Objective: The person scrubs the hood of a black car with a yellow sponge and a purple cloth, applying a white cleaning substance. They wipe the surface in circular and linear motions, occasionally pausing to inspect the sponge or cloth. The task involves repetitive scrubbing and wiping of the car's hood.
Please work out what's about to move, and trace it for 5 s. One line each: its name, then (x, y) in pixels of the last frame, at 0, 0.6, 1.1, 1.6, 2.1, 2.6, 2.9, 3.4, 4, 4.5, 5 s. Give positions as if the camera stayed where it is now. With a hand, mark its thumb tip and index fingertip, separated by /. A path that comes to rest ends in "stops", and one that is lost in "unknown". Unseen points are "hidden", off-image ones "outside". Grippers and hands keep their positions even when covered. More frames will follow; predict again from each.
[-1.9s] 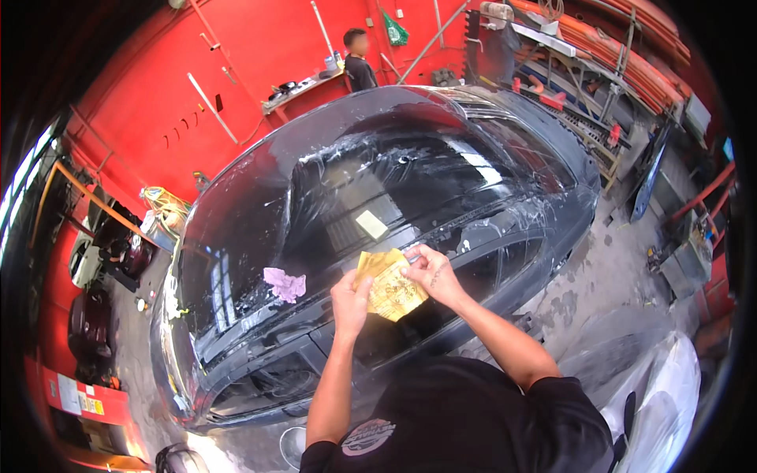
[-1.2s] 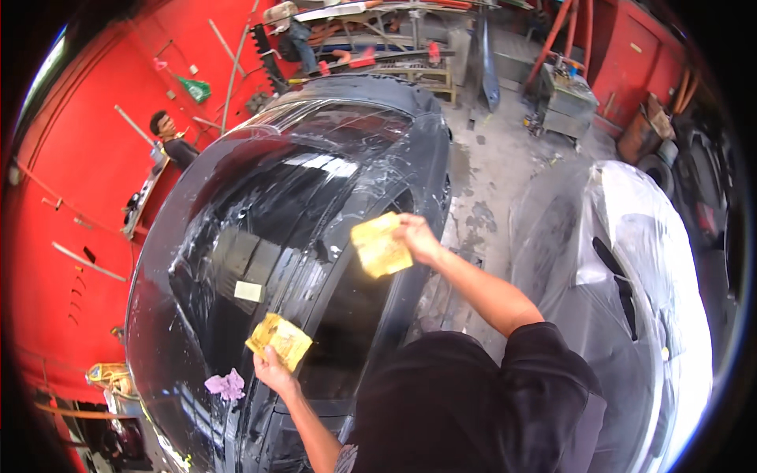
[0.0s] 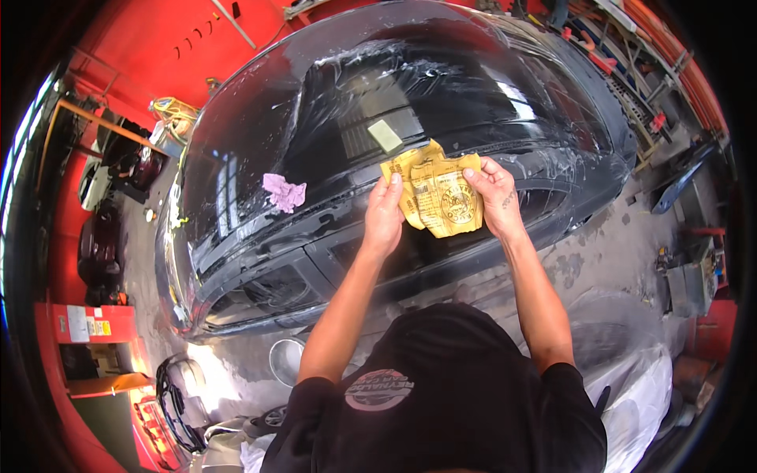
yellow-backed sandpaper sheet: (450, 197) (432, 200) (428, 203) (417, 218) (420, 218) (420, 221) (420, 221) (422, 215) (437, 216) stops
left hand: (397, 175)/(410, 160) (404, 183)/(419, 173) (403, 187)/(417, 176) (395, 201)/(407, 192) (393, 196)/(398, 188) (398, 199)/(400, 191) (396, 200)/(399, 188) (396, 194)/(398, 182) (421, 218)/(422, 194) (430, 226)/(433, 201) (427, 222)/(432, 199)
right hand: (467, 170)/(461, 162) (448, 171)/(442, 165) (442, 176)/(441, 168) (440, 196)/(438, 191) (440, 196)/(442, 191) (441, 195)/(443, 194) (441, 198)/(440, 191) (447, 194)/(444, 190) (462, 194)/(461, 191) (464, 218)/(458, 212) (458, 221)/(455, 214)

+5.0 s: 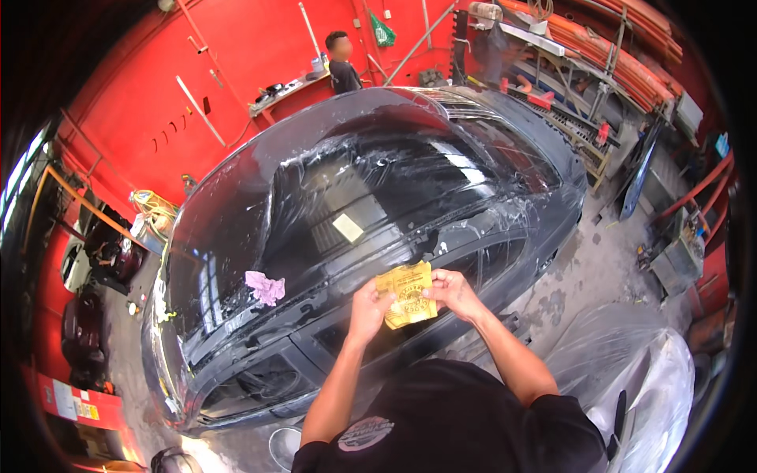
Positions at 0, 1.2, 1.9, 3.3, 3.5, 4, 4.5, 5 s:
yellow-backed sandpaper sheet: (406, 294) (322, 264) (319, 272) (319, 275) (319, 278) (323, 277) stops
left hand: (395, 297)/(396, 276) (317, 273)/(316, 262) (312, 280)/(310, 269) (308, 283)/(308, 273) (310, 285)/(309, 275) (314, 283)/(313, 272) (320, 280)/(319, 270) (326, 278)/(325, 268)
right hand: (422, 291)/(419, 285) (566, 296)/(568, 289) (682, 263)/(696, 249) (517, 346)/(514, 337) (523, 348)/(520, 339) (520, 343)/(518, 333) (525, 334)/(519, 323) (490, 309)/(486, 290)

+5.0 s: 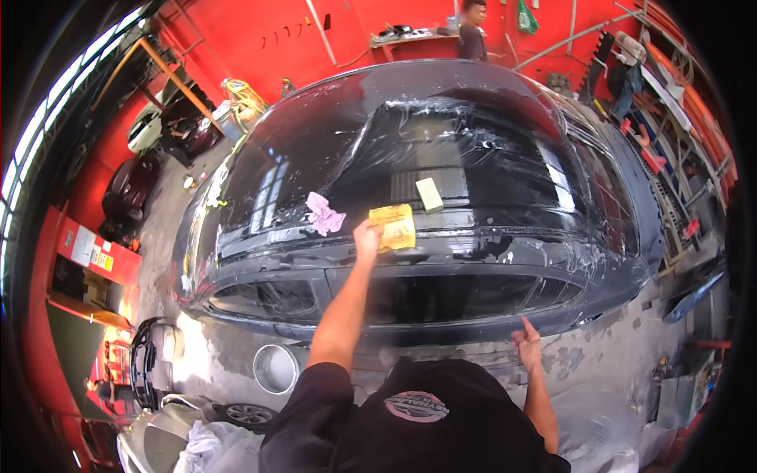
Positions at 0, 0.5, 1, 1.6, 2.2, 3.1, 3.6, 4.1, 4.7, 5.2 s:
yellow-backed sandpaper sheet: (393, 227) (471, 286) (514, 292) (495, 324) (512, 324) (514, 298) (480, 288) (469, 281) (491, 289) (498, 295)
left hand: (388, 231)/(392, 221) (457, 293)/(465, 285) (494, 308)/(501, 282) (480, 328)/(485, 325) (502, 317)/(503, 314) (503, 296)/(499, 273) (468, 282)/(463, 260) (455, 286)/(455, 273) (482, 293)/(483, 286) (493, 303)/(494, 298)
right hand: (519, 337)/(526, 317) (481, 313)/(479, 296) (519, 309)/(515, 301) (505, 339)/(509, 329) (521, 339)/(525, 330) (530, 297)/(539, 289) (497, 285)/(500, 274) (485, 279)/(489, 268) (499, 299)/(500, 289) (510, 302)/(510, 296)

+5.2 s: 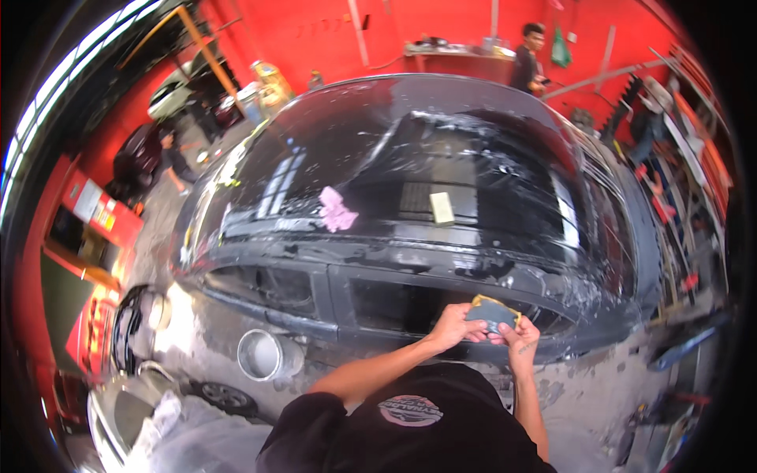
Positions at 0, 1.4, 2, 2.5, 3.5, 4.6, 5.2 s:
yellow-backed sandpaper sheet: (492, 315) (487, 305) (471, 289) (443, 269) (389, 272) (371, 254) (384, 246)
pale yellow sponge block: (441, 208) (441, 208) (441, 208) (441, 208) (441, 208) (415, 225) (391, 242)
left hand: (486, 322)/(487, 317) (466, 288)/(483, 293) (454, 280)/(473, 281) (426, 273)/(442, 262) (359, 262)/(371, 250) (349, 251)/(357, 242) (370, 243)/(381, 231)
right hand: (502, 323)/(503, 317) (497, 309)/(499, 298) (485, 292)/(483, 282) (465, 277)/(469, 252) (397, 396)/(372, 413) (423, 231)/(415, 215) (392, 263)/(395, 237)

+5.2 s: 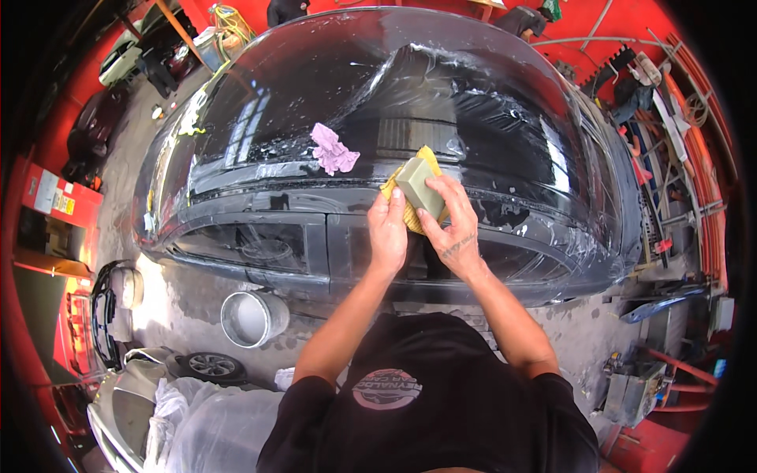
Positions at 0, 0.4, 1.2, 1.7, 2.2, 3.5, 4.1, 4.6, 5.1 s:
yellow-backed sandpaper sheet: (413, 193) (418, 198) (433, 206) (451, 227) (487, 243) (521, 182) (485, 148) (486, 122) (480, 97)
pale yellow sponge block: (420, 188) (425, 191) (437, 200) (456, 221) (490, 240) (521, 183) (484, 148) (487, 122) (481, 97)
purple cloth: (332, 150) (332, 150) (332, 150) (332, 150) (332, 150) (411, 130) (410, 136) (443, 117) (473, 97)
left hand: (395, 189)/(404, 175) (403, 206)/(417, 185) (426, 208)/(416, 176) (446, 227)/(433, 195) (550, 433)/(579, 404) (414, 149)/(406, 135) (411, 150)/(406, 141) (444, 121)/(440, 119) (473, 102)/(470, 99)
right hand: (424, 213)/(431, 183) (430, 216)/(437, 188) (444, 227)/(454, 191) (447, 242)/(458, 207) (483, 256)/(493, 235) (523, 203)/(529, 179) (494, 167)/(490, 140) (490, 141)/(490, 121) (487, 115)/(485, 97)

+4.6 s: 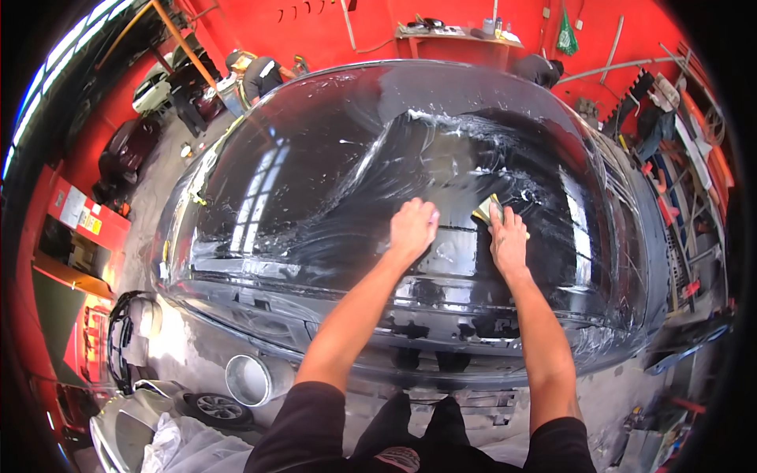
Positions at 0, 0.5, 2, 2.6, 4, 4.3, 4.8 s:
yellow-backed sandpaper sheet: (487, 210) (482, 176) (477, 136) (473, 171) (502, 149) (501, 210) (486, 170)
pale yellow sponge block: (490, 208) (484, 174) (478, 134) (475, 169) (503, 148) (503, 207) (487, 168)
purple cloth: (431, 216) (467, 190) (368, 181) (351, 188) (389, 157) (381, 159) (380, 158)
left hand: (435, 216)/(431, 213) (469, 192)/(466, 186) (377, 196)/(370, 183) (358, 202)/(352, 190) (397, 171)/(389, 159) (388, 174)/(380, 161) (390, 174)/(382, 160)
right hand: (491, 233)/(491, 209) (490, 198)/(488, 177) (491, 146)/(481, 127) (493, 191)/(484, 169) (519, 169)/(509, 150) (511, 223)/(503, 197) (498, 188)/(491, 166)

